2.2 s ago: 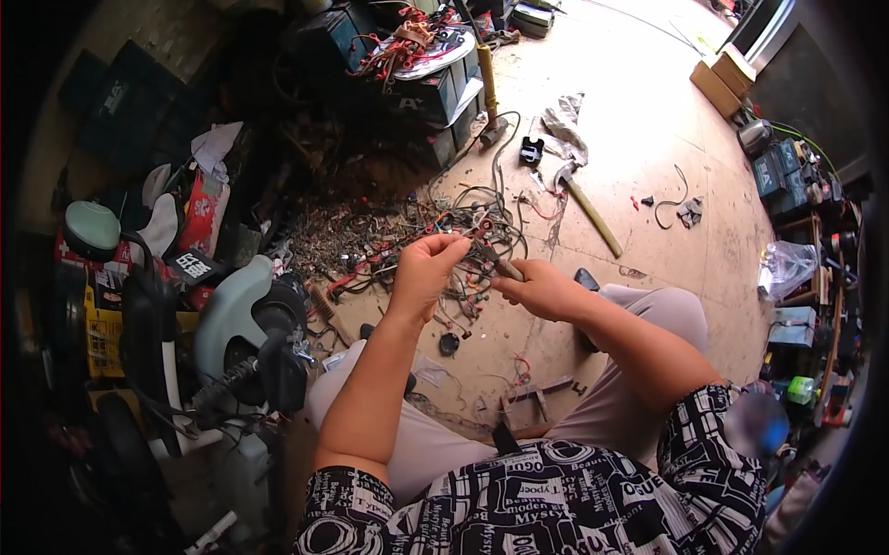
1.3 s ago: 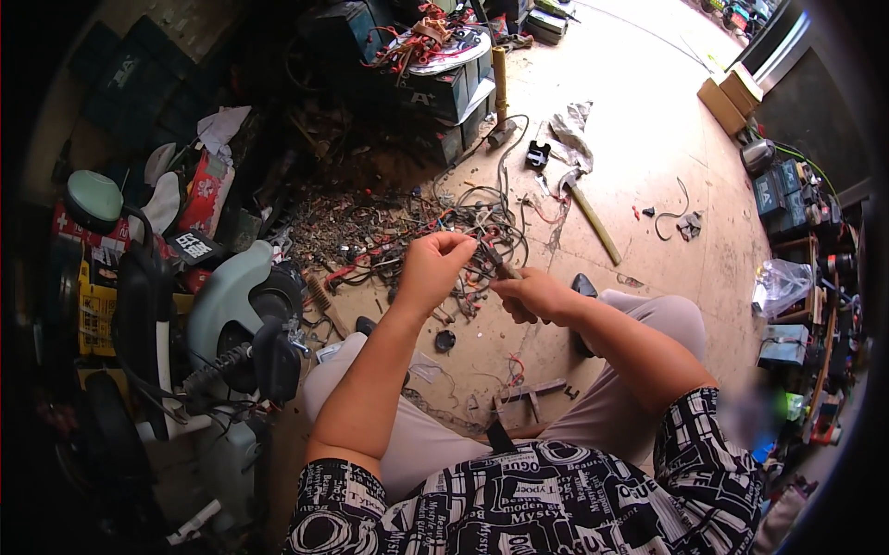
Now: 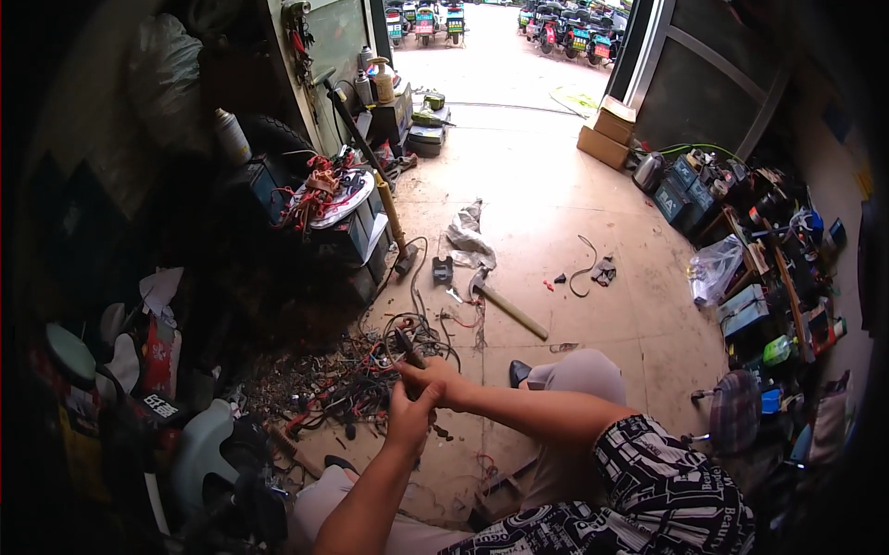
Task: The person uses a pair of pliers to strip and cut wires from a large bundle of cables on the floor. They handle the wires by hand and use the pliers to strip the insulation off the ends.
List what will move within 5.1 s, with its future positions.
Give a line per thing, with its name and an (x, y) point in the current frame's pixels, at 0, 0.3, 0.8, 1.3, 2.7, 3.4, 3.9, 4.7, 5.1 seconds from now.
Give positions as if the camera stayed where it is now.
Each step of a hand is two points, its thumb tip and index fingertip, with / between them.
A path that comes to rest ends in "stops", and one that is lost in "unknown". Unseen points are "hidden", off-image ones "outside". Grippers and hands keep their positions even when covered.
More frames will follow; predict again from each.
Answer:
pliers: (413, 357) (413, 360) (423, 374) (421, 379) (437, 365) (439, 390) (445, 339) (432, 371) (431, 371)
short white wire: (397, 371) (394, 368) (389, 364) (392, 365) (408, 349) (397, 384) (421, 364) (398, 357) (400, 359)
left hand: (434, 383)/(425, 371) (437, 383)/(424, 371) (387, 370)/(382, 365) (389, 370)/(387, 364) (405, 353)/(411, 360) (330, 348)/(340, 346) (415, 373)/(412, 364) (393, 363)/(392, 361) (396, 365)/(396, 363)
right hand: (396, 366)/(411, 385) (398, 372)/(406, 385) (414, 389)/(434, 399) (416, 395)/(436, 407) (429, 377)/(451, 391) (429, 375)/(422, 391) (429, 355)/(438, 362) (424, 386)/(420, 390) (427, 384)/(422, 388)

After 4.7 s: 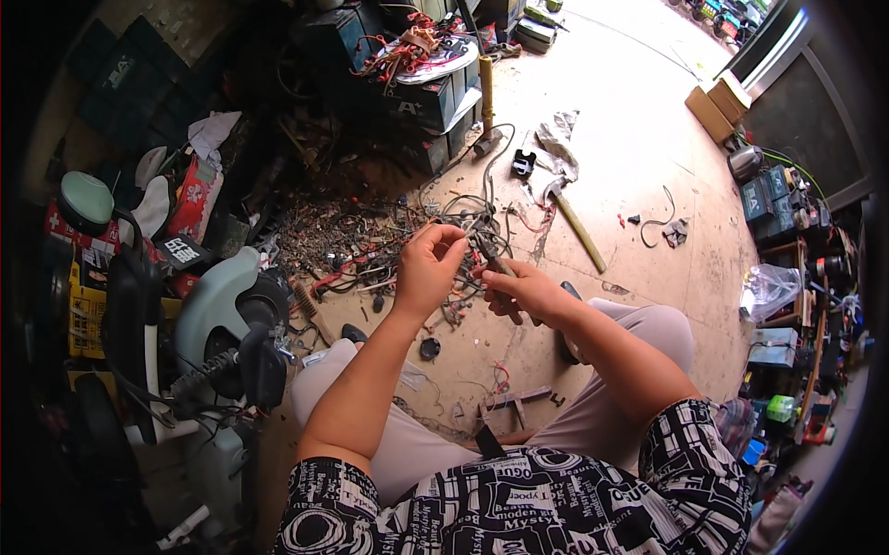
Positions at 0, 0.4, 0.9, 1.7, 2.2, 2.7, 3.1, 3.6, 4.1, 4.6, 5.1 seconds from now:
pliers: (499, 264) (498, 263) (495, 263) (494, 245) (484, 230) (498, 238) (498, 258) (500, 259) (508, 259) (580, 238) (608, 211)
short white wire: (468, 236) (470, 239) (465, 239) hidden hidden (478, 238) (471, 264) (471, 266) (475, 234) (502, 305) (493, 378)
left hand: (461, 241)/(460, 238) (465, 244)/(464, 243) (459, 247)/(459, 246) (483, 269)/(483, 264) (513, 277)/(492, 248) (491, 250)/(484, 237) (472, 237)/(473, 229) (472, 233)/(477, 230) (476, 239)/(478, 237) (505, 300)/(507, 303) (474, 366)/(464, 354)
right hand: (486, 277)/(477, 280) (489, 275)/(481, 278) (486, 274)/(487, 290) (476, 254)/(472, 267) (466, 237)/(474, 266) (483, 251)/(479, 264) (483, 269)/(492, 291) (485, 272)/(495, 290) (497, 271)/(505, 282) (569, 231)/(558, 249) (602, 203)/(563, 215)

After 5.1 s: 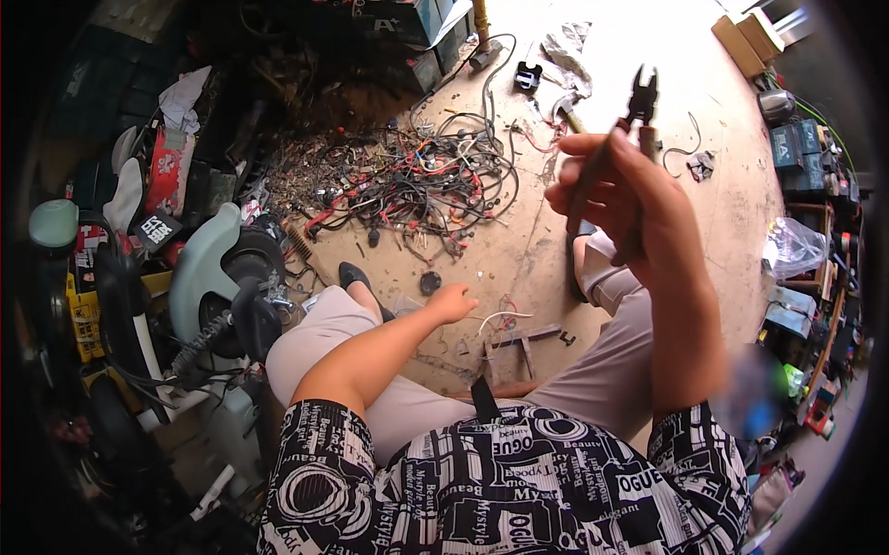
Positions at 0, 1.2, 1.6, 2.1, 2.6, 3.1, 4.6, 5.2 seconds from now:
pliers: (632, 146) (644, 148) (629, 156) (588, 152) (569, 164) (604, 152) (513, 214) (523, 212)
round black plastic part: (431, 283) (431, 283) (431, 283) (435, 281) (407, 257) hidden hidden hidden
black power cord with plug: hidden hidden hidden hidden hidden hidden (482, 261) (426, 226)
left hand: (476, 303)/(466, 290) (417, 209)/(420, 198) (452, 314)/(449, 303) (444, 291)/(421, 282) (410, 264)/(418, 261) (365, 198)/(371, 195) (448, 273)/(456, 269) (415, 225)/(406, 218)
right hand: (624, 133)/(569, 145) (639, 139)/(589, 145) (626, 138)/(578, 149) (580, 152)/(547, 169) (555, 163)/(531, 175) (586, 158)/(555, 163) (498, 232)/(514, 250) (509, 229)/(531, 230)

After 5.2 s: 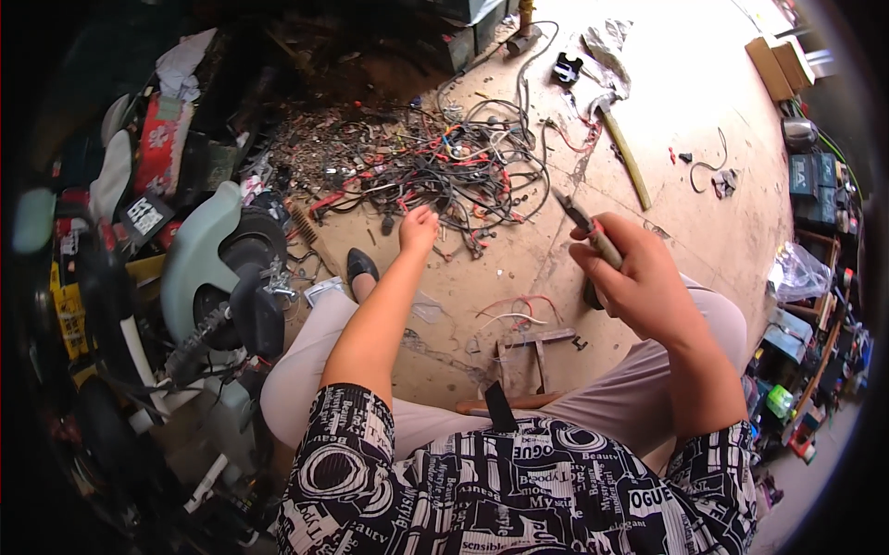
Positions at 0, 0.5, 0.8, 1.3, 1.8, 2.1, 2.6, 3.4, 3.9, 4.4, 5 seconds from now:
pliers: (594, 234) (630, 217) (641, 216) (666, 217) (678, 207) (693, 179) (707, 137) (513, 261) (562, 167) (561, 154) (526, 198)
black power cord with plug: (447, 215) (450, 202) (395, 187) (496, 206) (496, 221) (496, 83) hidden (383, 176) (527, 234) (522, 240) (453, 160)
left hand: (436, 213)/(426, 205) (432, 177)/(443, 186) (364, 156)/(381, 162) (473, 212)/(473, 198) (476, 218)/(473, 213) (428, 96)/(429, 95) unknown
right hand: (580, 252)/(598, 253) (615, 229)/(627, 235) (626, 239)/(622, 238) (642, 224)/(651, 234) (665, 221)/(666, 229) (679, 197)/(663, 204) (680, 137)/(669, 152) (505, 301)/(473, 302) (540, 175)/(523, 183) (544, 171)/(531, 183) (510, 224)/(508, 217)

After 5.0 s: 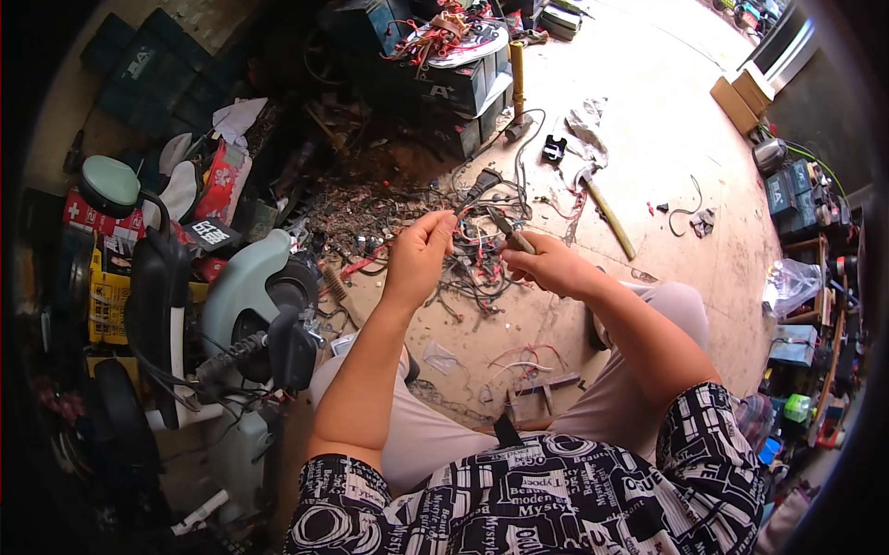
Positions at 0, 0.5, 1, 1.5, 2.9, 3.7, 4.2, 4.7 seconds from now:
pliers: (515, 237) (523, 257) (528, 262) (543, 248) (515, 275) (539, 265) stops
black power cord with plug: (464, 208) (494, 233) (502, 240) (511, 235) (484, 250) (518, 237) stops
left hand: (449, 220)/(455, 224) (489, 244)/(491, 242) (494, 252)/(500, 248) (506, 256)/(506, 248) (482, 254)/(483, 248) (509, 242)/(504, 239) (513, 232)/(517, 238) (512, 234)/(514, 242)
right hand: (505, 255)/(504, 254) (514, 273)/(512, 279) (522, 273)/(517, 280) (534, 258)/(534, 267) (502, 290)/(516, 300) (530, 279)/(542, 289) (526, 281)/(532, 298) (526, 280)/(535, 296)

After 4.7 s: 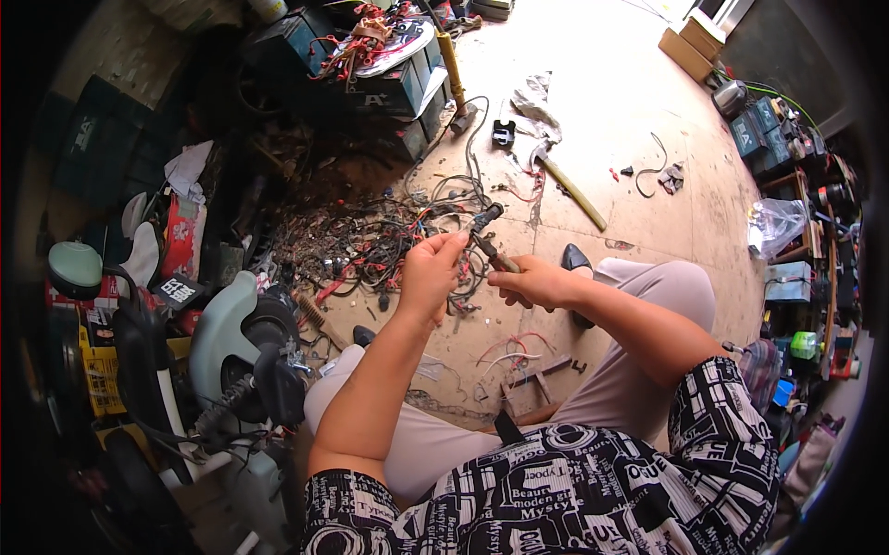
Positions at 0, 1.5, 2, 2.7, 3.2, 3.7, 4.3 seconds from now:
pliers: (500, 259) (536, 254) (543, 243) stops
black power cord with plug: (471, 232) (514, 230) (518, 223) (518, 223) (515, 226) (520, 223) (520, 220)
left hand: (463, 234)/(467, 242) (508, 234)/(504, 230) (513, 227)/(514, 232) (514, 226)/(517, 229) (512, 223)/(515, 230) (518, 225)/(519, 226) (517, 227)/(514, 221)
right hand: (489, 277)/(503, 291) (527, 264)/(533, 282) (535, 250)/(552, 267) (529, 258)/(540, 275) (536, 257)/(552, 263) (540, 257)/(559, 274) (535, 256)/(544, 277)

